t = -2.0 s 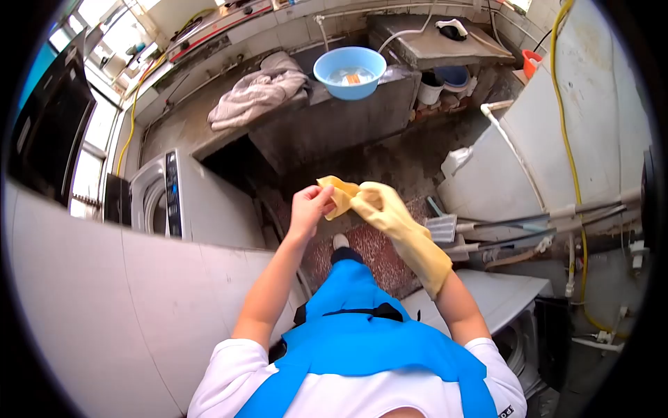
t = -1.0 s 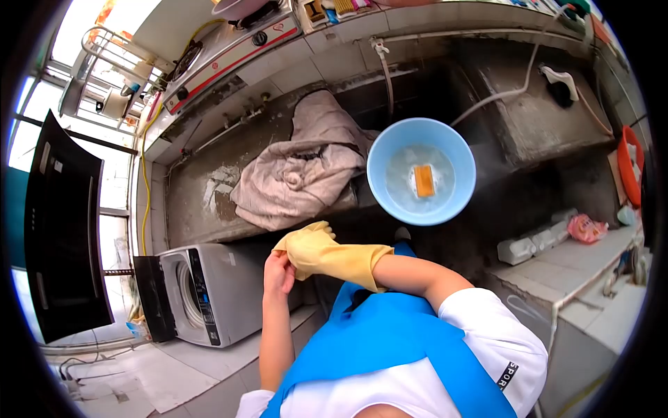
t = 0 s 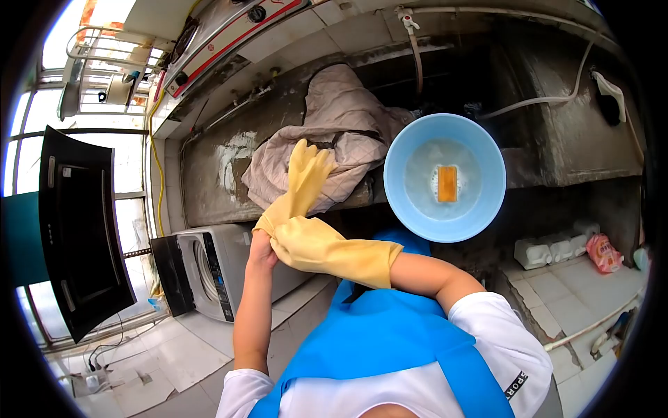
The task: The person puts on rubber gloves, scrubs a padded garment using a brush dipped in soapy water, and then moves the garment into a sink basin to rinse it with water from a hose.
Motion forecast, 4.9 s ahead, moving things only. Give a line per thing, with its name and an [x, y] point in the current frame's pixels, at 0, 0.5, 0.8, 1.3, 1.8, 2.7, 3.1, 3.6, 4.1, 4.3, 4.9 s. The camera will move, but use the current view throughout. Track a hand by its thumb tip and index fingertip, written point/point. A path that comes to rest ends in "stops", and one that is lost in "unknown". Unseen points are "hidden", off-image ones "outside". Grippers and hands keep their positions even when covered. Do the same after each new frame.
left hand: [277, 216]/[285, 202] [295, 186]/[296, 170] [307, 174]/[304, 154] [307, 167]/[303, 150] [289, 158]/[284, 147] [304, 115]/[296, 95] [279, 116]/[293, 109] [275, 113]/[277, 103] [307, 126]/[300, 114] [324, 135]/[327, 123] [284, 126]/[282, 117]
right hand: [277, 245]/[291, 246] [284, 243]/[299, 245] [290, 235]/[305, 237] [307, 230]/[320, 231] [295, 260]/[314, 255] [313, 185]/[318, 192] [299, 194]/[315, 210] [288, 197]/[303, 218] [423, 154]/[448, 140] [436, 175]/[468, 165] [440, 182]/[464, 171]

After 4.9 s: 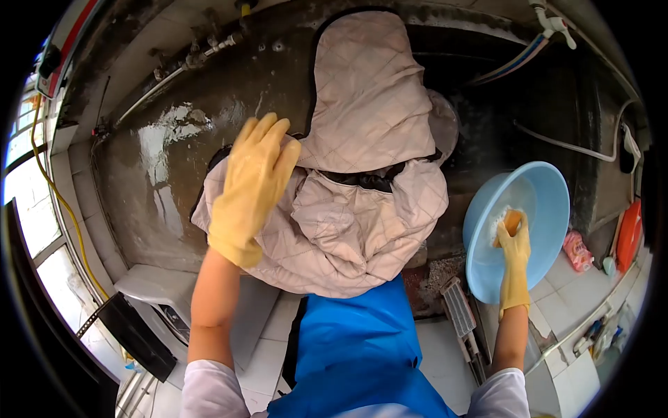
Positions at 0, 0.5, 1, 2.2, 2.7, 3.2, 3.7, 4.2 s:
orange scrub brush with green bristles: [511, 223] [523, 230] [533, 227] [339, 81] [348, 59] [327, 98] [374, 20] [351, 12]
left hand: [296, 150]/[287, 123] [305, 161]/[303, 140] [306, 78]/[292, 73] [336, 159]/[308, 98] [335, 159]/[310, 96] unknown
right hand: [501, 227]/[522, 213] [513, 230]/[533, 221] [532, 226]/[545, 215] [340, 110]/[340, 81] [340, 85]/[345, 61] [360, 26]/[383, 21] [379, 13]/[392, 7] [333, 36]/[336, 23]

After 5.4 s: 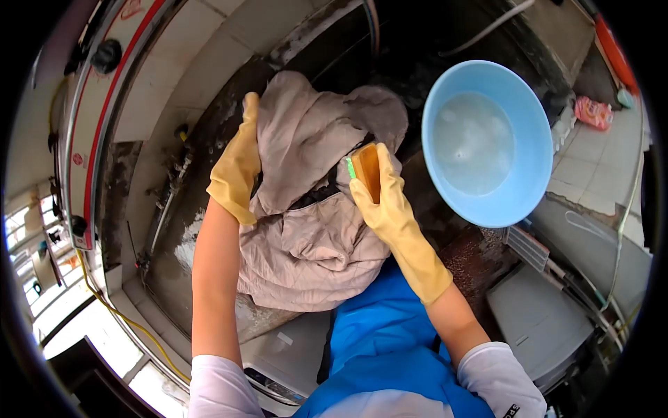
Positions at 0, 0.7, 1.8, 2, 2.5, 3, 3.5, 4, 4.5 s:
beige quilted padded garment: [311, 188] [254, 243] [282, 244] [263, 256] [296, 244] [302, 235] [309, 230] [315, 222] [329, 210]
orange scrub brush with green bristles: [364, 172] [404, 194] [339, 187] [313, 195] [328, 180] [277, 226] [283, 208] [287, 189] [468, 103]
left hand: [268, 134]/[255, 103] [155, 357]/[72, 342] [326, 274]/[304, 253] [275, 293]/[253, 277] [265, 256]/[247, 241] stops
right hand: [356, 187]/[388, 148] [394, 205]/[426, 174] [325, 187]/[337, 156] [298, 203]/[315, 163] [314, 195]/[327, 161] [270, 241]/[286, 226] [281, 233]/[286, 221] [292, 209]/[292, 190] [459, 100]/[467, 79]

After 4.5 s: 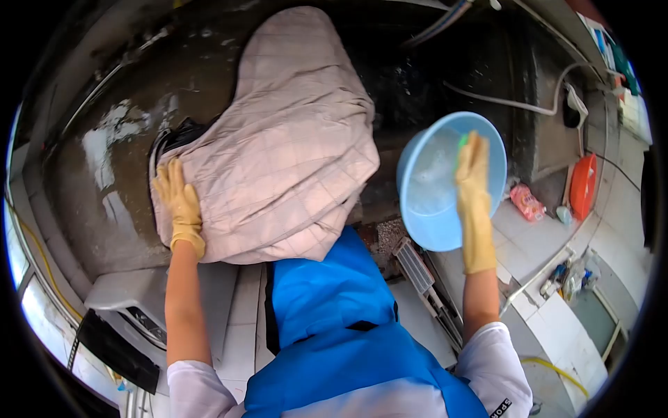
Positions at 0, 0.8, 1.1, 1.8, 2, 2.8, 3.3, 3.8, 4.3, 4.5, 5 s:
beige quilted padded garment: [282, 162] [235, 168] [231, 179] [234, 178] [235, 178] [234, 174] [235, 175] [239, 174] [248, 176] stops
orange scrub brush with green bristles: [468, 149] [232, 197] [254, 196] [203, 184] [249, 200] [231, 191] [232, 190] [198, 222] [255, 153] [200, 207] [236, 149]
left hand: [188, 182]/[176, 160] [247, 205]/[202, 169] [253, 205]/[203, 167] unknown
right hand: [466, 145]/[477, 132] [240, 209]/[237, 164] [259, 211]/[254, 179] [211, 195]/[197, 169] [248, 210]/[238, 180] [238, 200]/[221, 172] [238, 201]/[227, 171] [213, 218]/[216, 201] [236, 185]/[253, 164] [211, 198]/[229, 186] [229, 168]/[236, 143]

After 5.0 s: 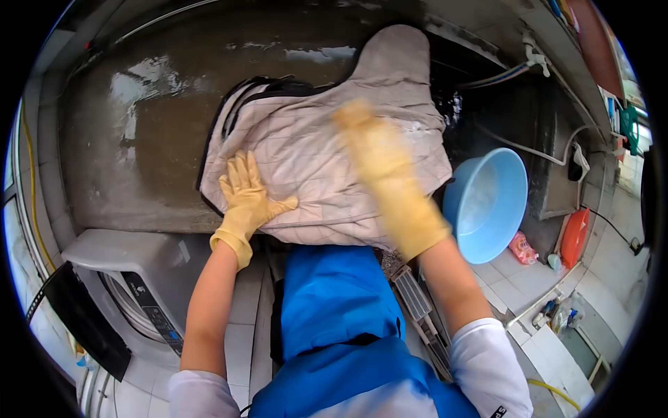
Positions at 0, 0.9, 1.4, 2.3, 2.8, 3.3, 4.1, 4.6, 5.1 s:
beige quilted padded garment: [329, 152] [299, 162] [309, 147] [334, 148] [344, 149] [347, 147] [351, 146] [346, 143] [340, 140]
orange scrub brush with green bristles: [353, 119] [388, 109] [399, 121] [384, 69] [325, 78] [419, 7] [454, 40] [472, 61] [479, 194]
left hand: [294, 205]/[247, 154] [256, 102]/[235, 105] [226, 68]/[223, 53] unknown
right hand: [344, 133]/[348, 116] [385, 115]/[396, 94] [394, 128]/[416, 106] [354, 83]/[351, 66] [340, 73]/[340, 64] [417, 8]/[417, 17] [446, 38]/[455, 39] [463, 72]/[474, 54] [472, 192]/[483, 185]

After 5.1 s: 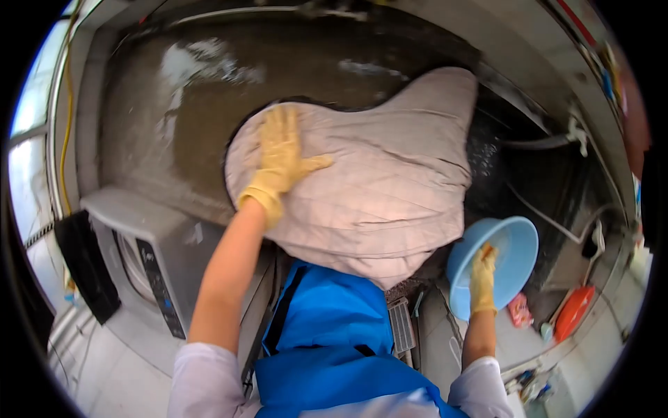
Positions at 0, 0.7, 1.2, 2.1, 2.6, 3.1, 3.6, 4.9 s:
beige quilted padded garment: [365, 178] [340, 172] [344, 175] [350, 181] [368, 181] [427, 194] [454, 215] [368, 209]
orange scrub brush with green bristles: [487, 253] [224, 154] [320, 95] [410, 110] [519, 142] [513, 283] [504, 282] [447, 224]
left hand: [325, 157]/[290, 108] [259, 183]/[234, 152] unknown
right hand: [482, 249]/[494, 245] [233, 156]/[242, 140] [301, 126]/[312, 110] [359, 128]/[367, 108] [507, 156]/[517, 136] [522, 285]/[520, 280] [511, 284]/[510, 279] [435, 233]/[465, 212]

